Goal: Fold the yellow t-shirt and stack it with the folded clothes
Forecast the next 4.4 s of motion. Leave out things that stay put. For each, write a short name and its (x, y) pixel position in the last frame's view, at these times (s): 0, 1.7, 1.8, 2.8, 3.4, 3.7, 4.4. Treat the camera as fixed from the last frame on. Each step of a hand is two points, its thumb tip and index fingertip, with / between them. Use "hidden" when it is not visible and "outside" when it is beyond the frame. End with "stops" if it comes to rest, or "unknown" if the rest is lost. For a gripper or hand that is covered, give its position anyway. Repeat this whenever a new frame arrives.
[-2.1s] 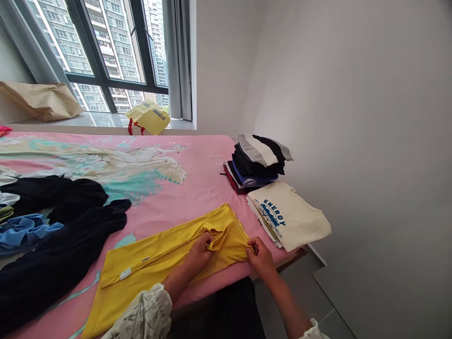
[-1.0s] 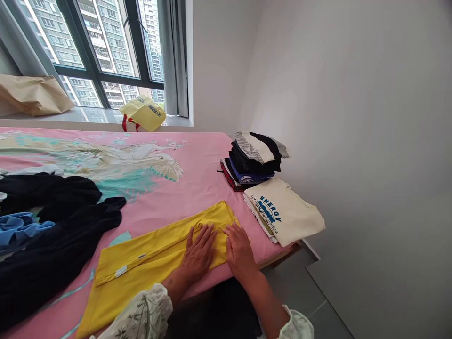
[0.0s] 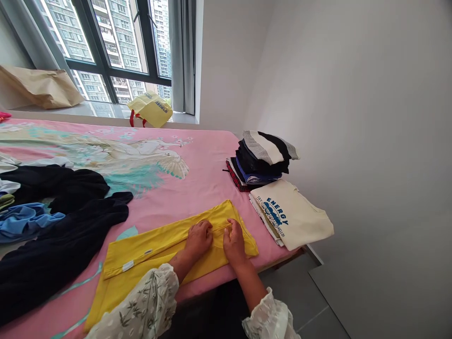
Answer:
yellow t-shirt: (171, 252) (185, 256) (183, 253) (228, 228) (219, 232) (215, 239) (213, 241)
left hand: (210, 232)/(213, 227) (117, 274)/(115, 274) (117, 270)/(117, 269) (226, 230)/(225, 216) (229, 236)/(228, 221) (207, 218)/(210, 211) (193, 220)/(199, 214)
right hand: (228, 230)/(226, 221) (124, 286)/(129, 262) (125, 284)/(128, 261) unknown

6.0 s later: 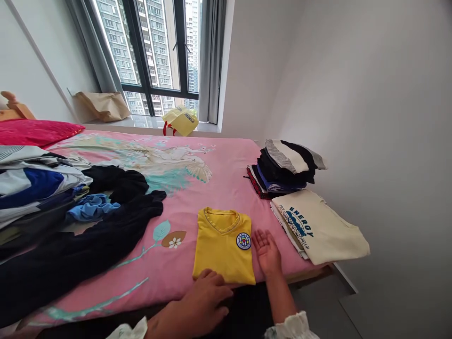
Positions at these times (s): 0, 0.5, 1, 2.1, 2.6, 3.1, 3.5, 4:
yellow t-shirt: (224, 248) (225, 248) (208, 311) (215, 261) (215, 261) (215, 261) (215, 261) (214, 253)
left hand: (224, 309)/(232, 302) (211, 264)/(211, 258) outside/(186, 322) outside outside outside (174, 267)/(177, 267) (193, 225)/(188, 231)
right hand: (266, 231)/(262, 226) (243, 254)/(245, 258) (241, 310)/(225, 294) (225, 303)/(232, 290) unknown

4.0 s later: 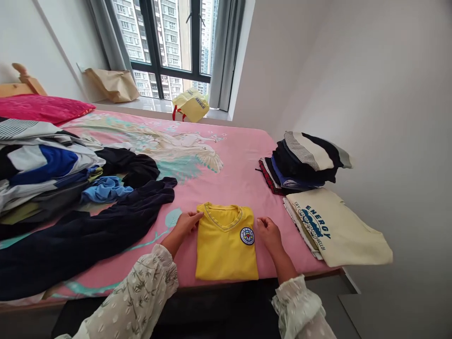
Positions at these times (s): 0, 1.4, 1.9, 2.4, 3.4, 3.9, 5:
left hand: (206, 213)/(201, 219) (205, 207)/(203, 207) (203, 216)/(203, 222) (205, 229)/(201, 232) (206, 229)/(199, 239) (210, 257)/(201, 264) (202, 219)/(198, 227)
right hand: (257, 219)/(257, 220) (250, 208)/(250, 211) (252, 220)/(254, 227) (251, 228)/(252, 235) (251, 229)/(251, 236) (252, 249)/(254, 255) (249, 221)/(250, 230)

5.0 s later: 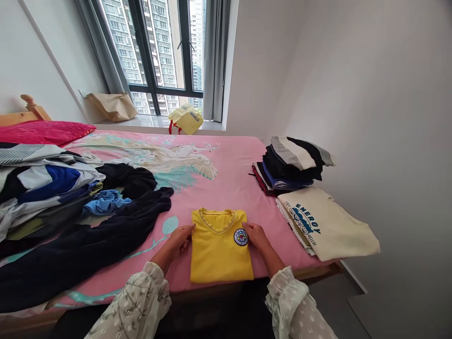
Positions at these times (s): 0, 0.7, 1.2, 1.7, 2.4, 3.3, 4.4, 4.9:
left hand: (197, 223)/(194, 232) (197, 210)/(197, 211) (192, 212)/(191, 211) unknown
right hand: (242, 222)/(244, 231) (241, 211)/(241, 209) (245, 211)/(244, 210) (237, 222)/(235, 218) (231, 223)/(232, 213) (223, 224)/(232, 212) (217, 231)/(225, 218) (213, 260)/(217, 241)

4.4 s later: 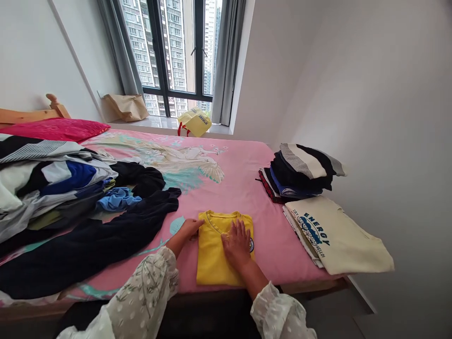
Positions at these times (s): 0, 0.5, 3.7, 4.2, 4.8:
yellow t-shirt: (222, 250) (226, 249) hidden hidden (333, 224)
right hand: (224, 235)/(232, 222) (219, 264)/(224, 245) unknown

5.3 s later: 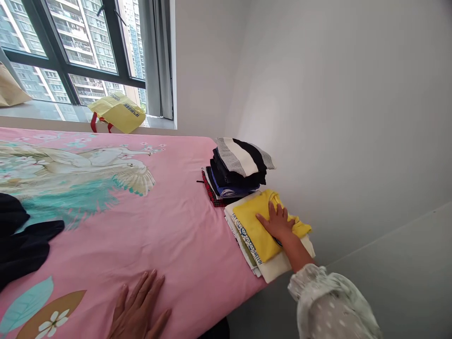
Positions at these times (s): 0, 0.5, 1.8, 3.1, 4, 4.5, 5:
dark navy garment: (23, 250) (23, 250) outside outside (95, 321) outside outside
left hand: (164, 309)/(162, 278) (163, 310)/(162, 279) outside unknown
right hand: (258, 212)/(270, 201) (244, 215)/(246, 202) (148, 296)/(155, 279) unknown

